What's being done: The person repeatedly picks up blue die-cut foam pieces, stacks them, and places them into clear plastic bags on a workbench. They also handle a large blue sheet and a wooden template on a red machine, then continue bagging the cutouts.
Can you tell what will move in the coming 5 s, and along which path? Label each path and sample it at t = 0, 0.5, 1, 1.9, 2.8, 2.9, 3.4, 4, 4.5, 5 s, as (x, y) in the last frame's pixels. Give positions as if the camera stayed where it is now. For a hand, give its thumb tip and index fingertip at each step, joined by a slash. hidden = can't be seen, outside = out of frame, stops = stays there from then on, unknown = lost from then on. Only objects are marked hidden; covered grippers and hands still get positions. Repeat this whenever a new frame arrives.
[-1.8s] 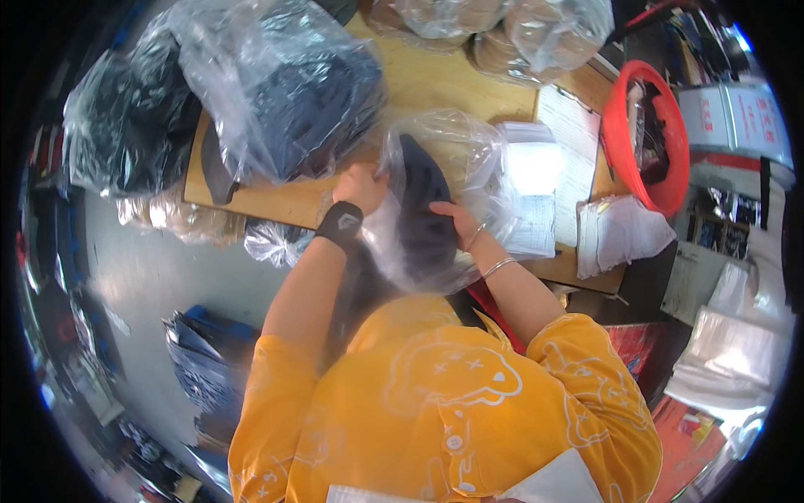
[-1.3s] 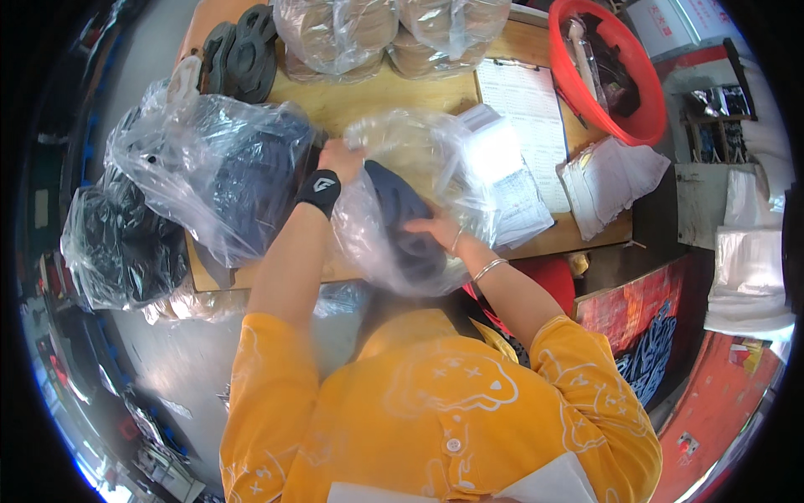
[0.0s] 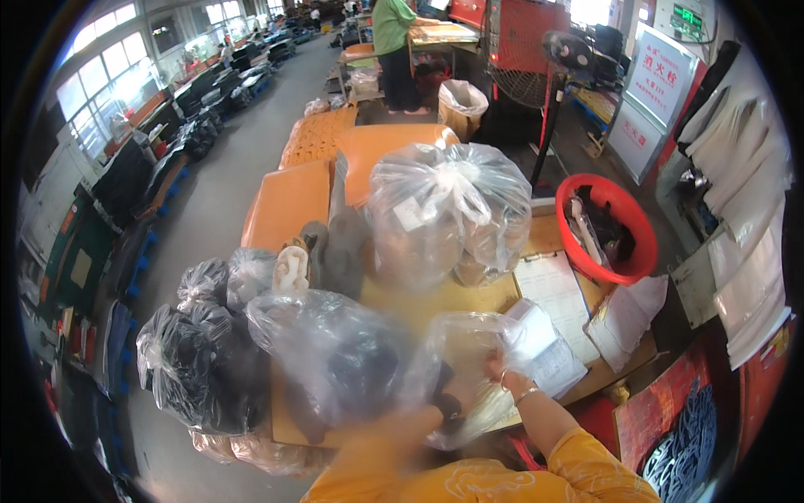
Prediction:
clear plastic bag: (465, 373) (520, 379) (520, 379) hidden hidden hidden hidden hidden hidden hidden
stack of navy foam cutouts: hidden hidden hidden (709, 443) (711, 425) (709, 425) (726, 426) (714, 409) (710, 401) (709, 430)
left hand: (473, 398)/(471, 394) (452, 402)/(448, 401) (668, 441)/(673, 438) (700, 447)/(704, 448) (713, 406)/(716, 406) (709, 408)/(712, 409) (728, 388)/(734, 385) (714, 383)/(714, 385) (718, 352)/(725, 349) (710, 409)/(711, 414)
right hand: (484, 365)/(487, 352) (500, 446)/(493, 423) (671, 496)/(680, 491) (664, 500)/(670, 494) stops

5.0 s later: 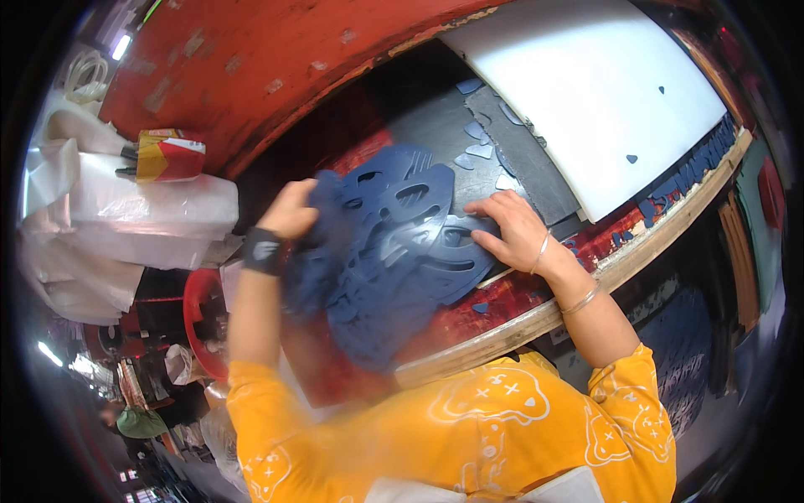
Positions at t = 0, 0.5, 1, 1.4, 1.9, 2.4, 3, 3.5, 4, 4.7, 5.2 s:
stack of navy foam cutouts: (374, 189) (374, 189) (374, 189) (374, 189) (374, 189) (374, 189) (374, 190) (368, 211) (195, 297) (244, 331) (242, 292)
stack of navy foam cutouts: (317, 245) (326, 252) (195, 356) (250, 359) (433, 281) (274, 342) (392, 300) stops
left hand: (312, 206)/(327, 182) (306, 221)/(306, 196) (175, 311)/(162, 315) (209, 347)/(189, 321) (437, 248)/(467, 220) (232, 328)/(209, 307) (363, 174)/(372, 147) (348, 193)/(366, 168) (219, 280)/(216, 269) (298, 318)/(261, 297) (301, 315)/(253, 283)
right hand: (477, 235)/(471, 209) (430, 203)/(445, 148) (401, 209)/(381, 158) (469, 209)/(457, 161) (512, 171)/(509, 147) (514, 174)/(510, 152) (505, 191)/(501, 172) (494, 193)/(491, 174) (307, 317)/(254, 202) (307, 268)/(255, 258) (316, 273)/(273, 206)

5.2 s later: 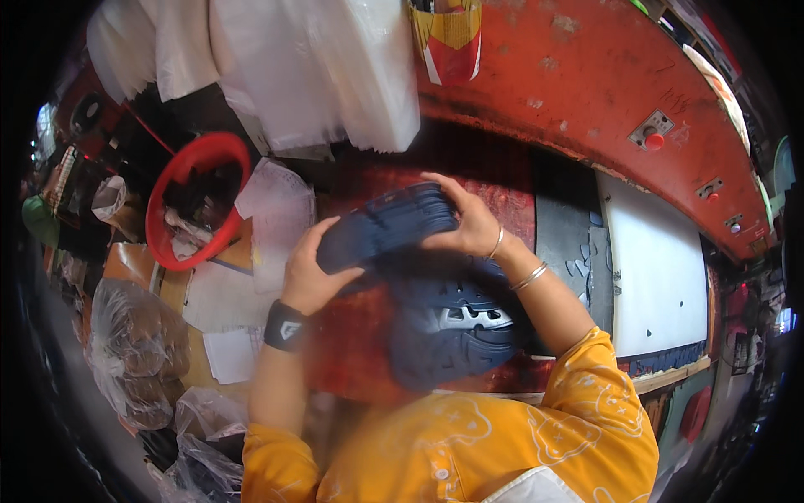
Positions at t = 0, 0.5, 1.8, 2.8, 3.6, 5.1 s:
stack of navy foam cutouts: (387, 229) (381, 226) (374, 223) (369, 223) (364, 218) (359, 214)
left hand: (361, 283)/(333, 212) (346, 271)/(308, 194) (349, 269)/(324, 207) (341, 261)/(315, 214) (341, 254)/(310, 212) (339, 250)/(305, 211)
right hand: (427, 262)/(425, 170) (423, 252)/(437, 154) (409, 253)/(411, 173) (415, 238)/(427, 168) (411, 270)/(418, 253) (413, 281)/(414, 261)

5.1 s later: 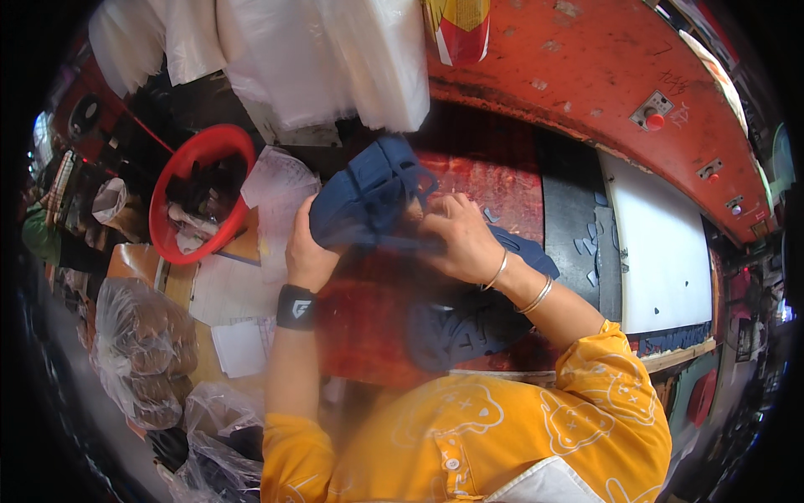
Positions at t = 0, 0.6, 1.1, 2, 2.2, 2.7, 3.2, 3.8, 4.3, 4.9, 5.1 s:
clear plastic bag: (224, 417) (224, 417) (224, 417) (224, 417) (224, 417) (254, 427) (279, 411) (284, 417) (241, 435) (254, 434) (254, 434)
stack of navy foam cutouts: (371, 195) (381, 204) (391, 201) (369, 221) (321, 254) (250, 452) (254, 426) (272, 406) (275, 414) (260, 421) (241, 420)
left hand: (351, 233)/(316, 195) (357, 247)/(333, 197) (368, 238)/(341, 188) (378, 241)/(343, 200) (310, 312)/(240, 288) (305, 390)/(284, 386) (324, 374)/(313, 367) (331, 388)/(314, 383) (222, 390)/(213, 382) (207, 409)/(185, 389) (167, 382)/(144, 364)
right hand: (427, 260)/(427, 240) (422, 210)/(413, 155) (426, 226)/(421, 147) (389, 237)/(348, 194) (361, 263)/(305, 217) (235, 444)/(249, 445) (234, 415)/(250, 424) (263, 402)/(271, 404) (265, 412)/(261, 388) (266, 425)/(262, 396) (280, 459)/(259, 438)

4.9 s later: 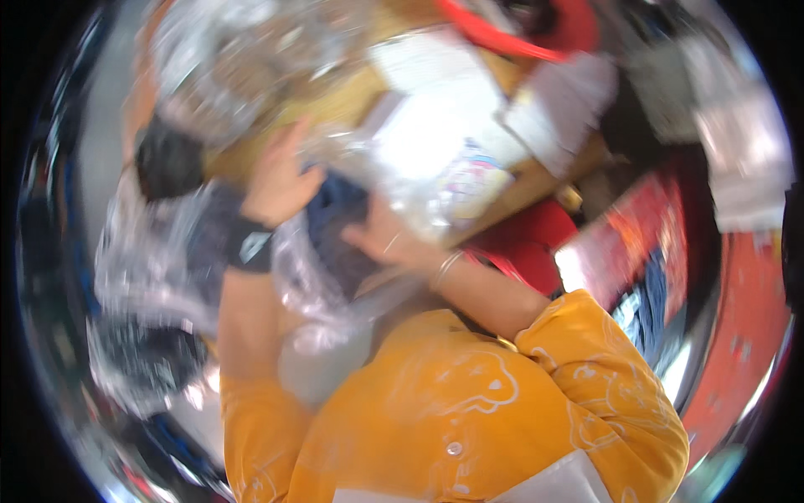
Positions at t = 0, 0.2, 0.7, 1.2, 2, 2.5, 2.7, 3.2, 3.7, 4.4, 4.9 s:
stack of navy foam cutouts: (339, 224) (360, 219) hidden hidden hidden hidden hidden hidden hidden hidden hidden
stack of navy foam cutouts: (643, 308) (643, 308) (643, 308) (634, 322) (633, 322) (683, 333) (681, 328) (692, 333) (669, 340) (656, 306) (666, 311)
left hand: (312, 164)/(307, 116) (348, 88)/(339, 33) (671, 278)/(682, 278) (653, 300)/(657, 302) (654, 323)/(656, 318) (689, 327)/(705, 306) (687, 315)/(704, 293) (677, 325)/(723, 302) (648, 318)/(681, 297) (642, 307)/(670, 282) (663, 301)/(668, 288)
right hand: (348, 236)/(367, 200) (365, 303)/(356, 256) (649, 347)/(665, 343) (638, 357)/(658, 344) (653, 366)/(675, 347) (684, 345)/(698, 328) (687, 347)/(695, 317) (682, 343)/(702, 327) (658, 368)/(683, 354) (658, 355)/(690, 358) (640, 333)/(665, 323)

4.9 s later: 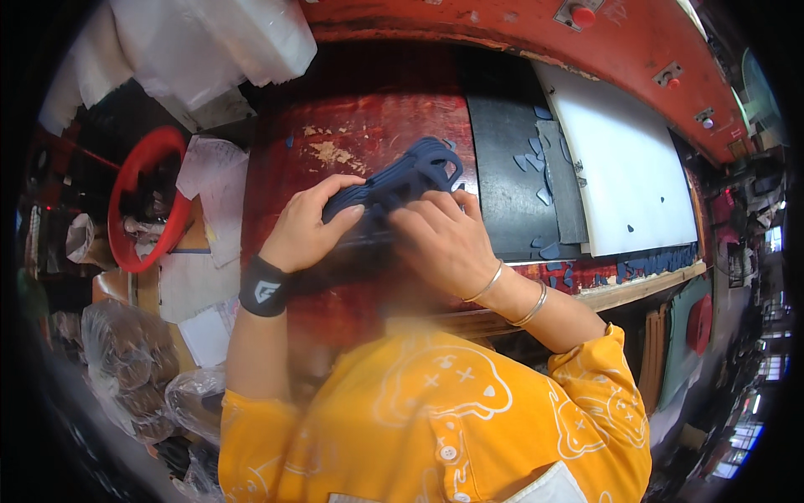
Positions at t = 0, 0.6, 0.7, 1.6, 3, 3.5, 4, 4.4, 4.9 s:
clear plastic bag: (197, 402) (197, 402) (197, 402) (197, 402) (197, 402) (197, 402) (197, 402) (218, 406) (236, 409)
stack of navy foam cutouts: (389, 195) (384, 191) (388, 190) (405, 223) (383, 230) (370, 244) (331, 264) (264, 323) (217, 436)
left hand: (358, 209)/(359, 184) (357, 207)/(357, 178) (357, 201)/(354, 170) (364, 252)/(367, 194) (357, 246)/(336, 209) (349, 264)/(331, 235) (318, 283)/(297, 257) (246, 354)/(191, 324) (268, 415)/(254, 406)
right hand: (407, 246)/(392, 212) (379, 249)/(377, 234) (376, 275)/(378, 263) (443, 242)/(429, 173) (412, 269)/(408, 174) (386, 257)/(378, 195) (351, 269)/(336, 244) (306, 326)/(285, 312) (210, 441)/(219, 423)

